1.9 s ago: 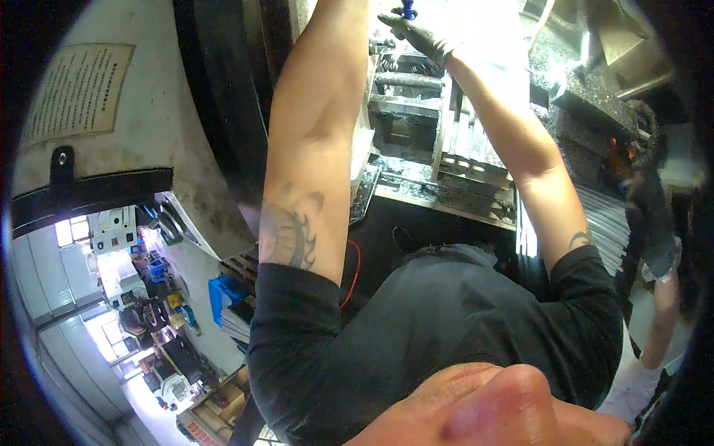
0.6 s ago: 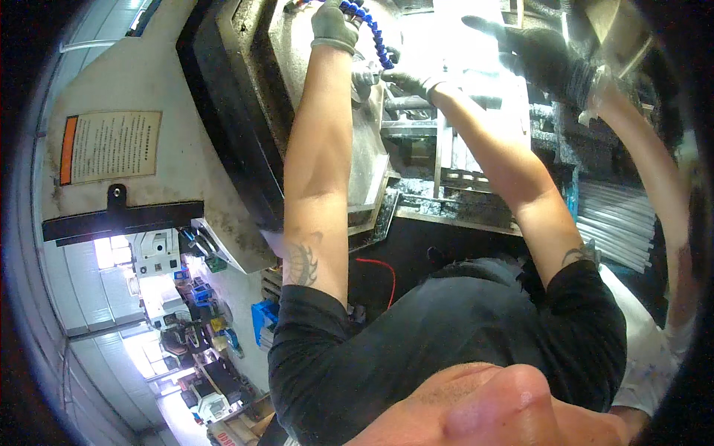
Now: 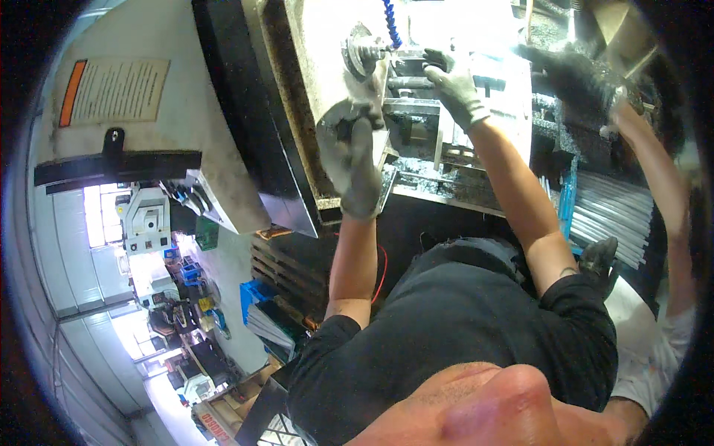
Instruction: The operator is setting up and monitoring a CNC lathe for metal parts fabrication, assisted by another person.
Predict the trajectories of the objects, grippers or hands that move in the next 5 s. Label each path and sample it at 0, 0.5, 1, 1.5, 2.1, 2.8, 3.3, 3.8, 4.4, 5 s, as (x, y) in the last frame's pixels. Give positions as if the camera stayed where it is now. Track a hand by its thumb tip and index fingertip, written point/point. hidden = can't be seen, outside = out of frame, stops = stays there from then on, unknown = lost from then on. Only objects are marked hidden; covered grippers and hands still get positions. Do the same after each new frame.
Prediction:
blue segmented coolant hose: (389, 16) (389, 16) (389, 16) outside (396, 11) (430, 104) stops
left hand: (363, 121)/(350, 104) (301, 208)/(296, 190) (348, 161)/(347, 142) (377, 109)/(372, 95) (362, 145)/(361, 129) (288, 246)/(288, 237) (266, 248)/(270, 244) (285, 246)/(289, 240) (259, 253)/(251, 238) (171, 172)/(148, 158)
right hand: (425, 67)/(422, 55) (428, 85)/(418, 82) (393, 33)/(379, 33) (387, 31)/(377, 30) (386, 40)/(373, 37) (407, 46)/(387, 51) (403, 125)/(395, 133) (390, 184)/(388, 186) (400, 215)/(400, 217) (384, 212)/(385, 213)

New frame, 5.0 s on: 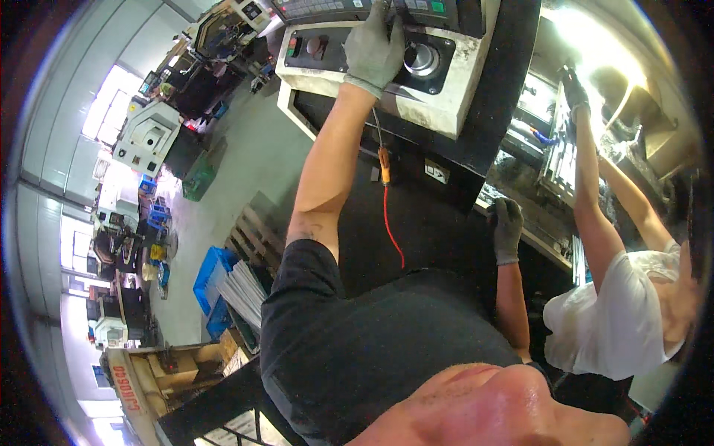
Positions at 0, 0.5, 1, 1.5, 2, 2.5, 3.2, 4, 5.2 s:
thin metal rod: hidden hidden hidden hidden hidden hidden (551, 178) (542, 190) hidden
left hand: (400, 19)/outside (406, 13)/outside (401, 117)/(403, 96) (461, 134)/(470, 126) (475, 163)/(481, 157) (517, 212)/(529, 201) (547, 193)/(549, 186) (534, 192)/(541, 188) (537, 203)/(545, 198)
right hand: (501, 200)/(495, 203) (498, 197)/(496, 199) (497, 208)/(492, 211) (517, 219)/(512, 223) (613, 174)/(621, 172) (651, 171)/(661, 172) (650, 196)/(657, 184) (645, 190)/(651, 187) (669, 228)/(665, 202)

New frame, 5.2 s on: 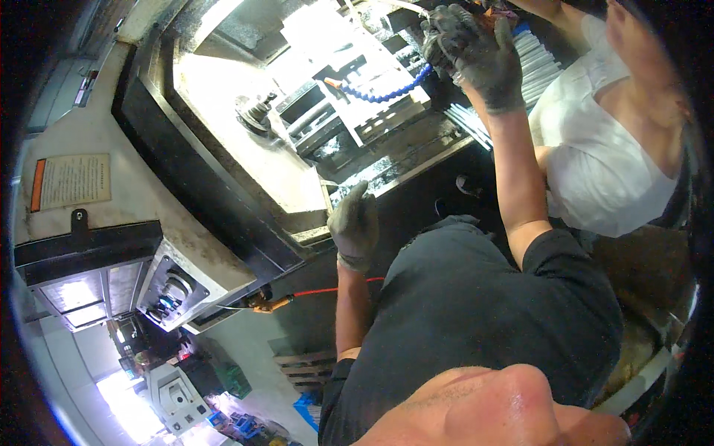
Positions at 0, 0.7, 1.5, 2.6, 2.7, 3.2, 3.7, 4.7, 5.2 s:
thin metal rod: hidden (343, 202) hidden hidden (280, 237) (270, 252) stops
left hand: (365, 197)/(363, 185) (326, 195)/(316, 184) (300, 166)/(307, 149) (293, 252)/(292, 240) (292, 250)/(293, 240) (296, 242)/(297, 238) (298, 242)/(298, 240) (316, 234)/(297, 235) (313, 241)/(300, 241)
right hand: (497, 15)/(460, 2) (298, 160)/(303, 159) (310, 152)/(302, 173) (312, 65)/(277, 68) (369, 39)/(335, 28) (339, 59)/(320, 47) (237, 181)/(225, 187) unknown

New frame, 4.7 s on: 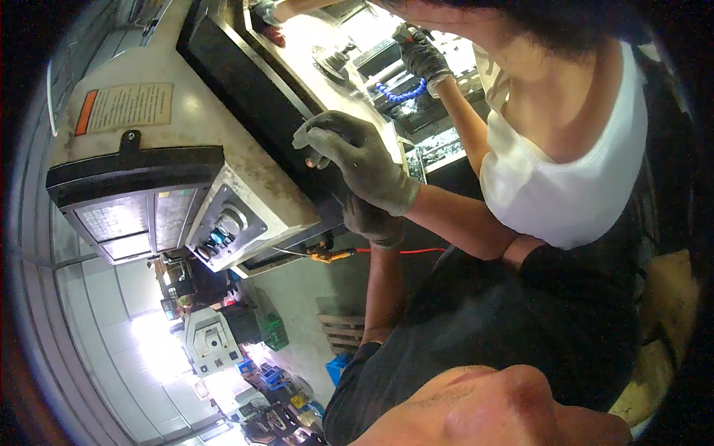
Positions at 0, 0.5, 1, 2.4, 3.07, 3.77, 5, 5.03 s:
left hand: (391, 183)/(371, 181) (387, 189)/(373, 187) (371, 200)/(361, 189) (373, 196)/(372, 194) (369, 195)/(371, 191) (379, 197)/(379, 182) stops

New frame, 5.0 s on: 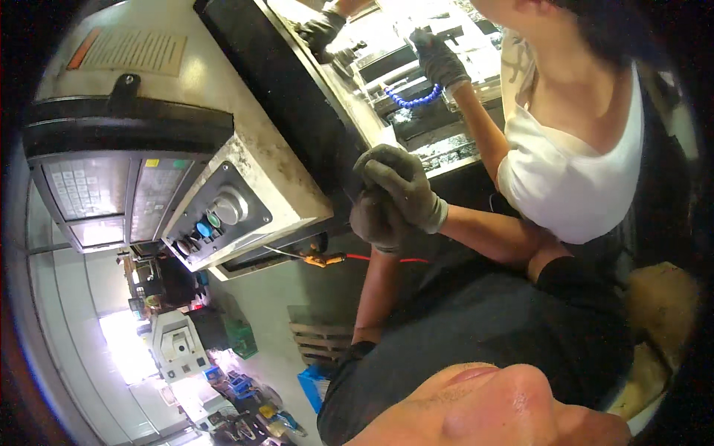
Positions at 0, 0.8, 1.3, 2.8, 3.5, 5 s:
left hand: (389, 194)/(383, 187) (381, 201)/(373, 191) (381, 197)/(374, 190) (379, 193)/(379, 187) (386, 197)/(367, 182) (388, 195)/(373, 184)

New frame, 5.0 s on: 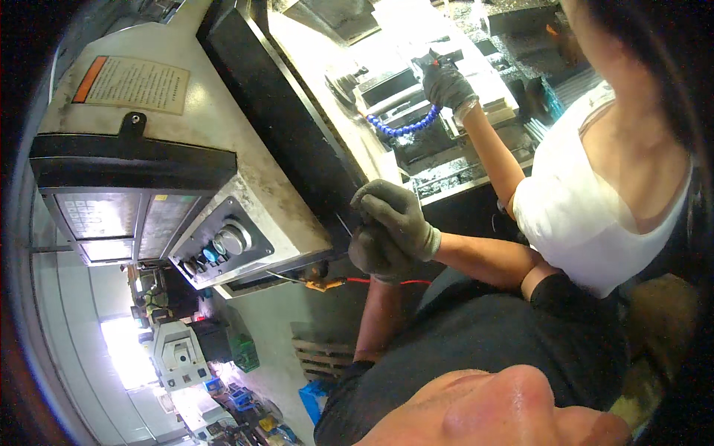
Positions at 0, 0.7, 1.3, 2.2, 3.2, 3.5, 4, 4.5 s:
thin metal rod: (345, 225) (345, 223) (345, 224) (343, 224) (348, 211) (343, 222) (343, 227) (341, 229)
left hand: (387, 224)/(373, 212) (379, 222)/(378, 217) (379, 230)/(383, 229) (379, 233)/(382, 233) (376, 224)/(382, 224) (375, 236)/(381, 237) (382, 239)/(387, 239) (384, 238)/(388, 238)
right hand: (365, 201)/(358, 203) (368, 198)/(359, 198) (393, 162)/(386, 164) (358, 156)/(353, 158) (303, 24)/(309, 16) (281, 32)/(294, 20) (276, 39)/(280, 30) (274, 35)/(290, 27)

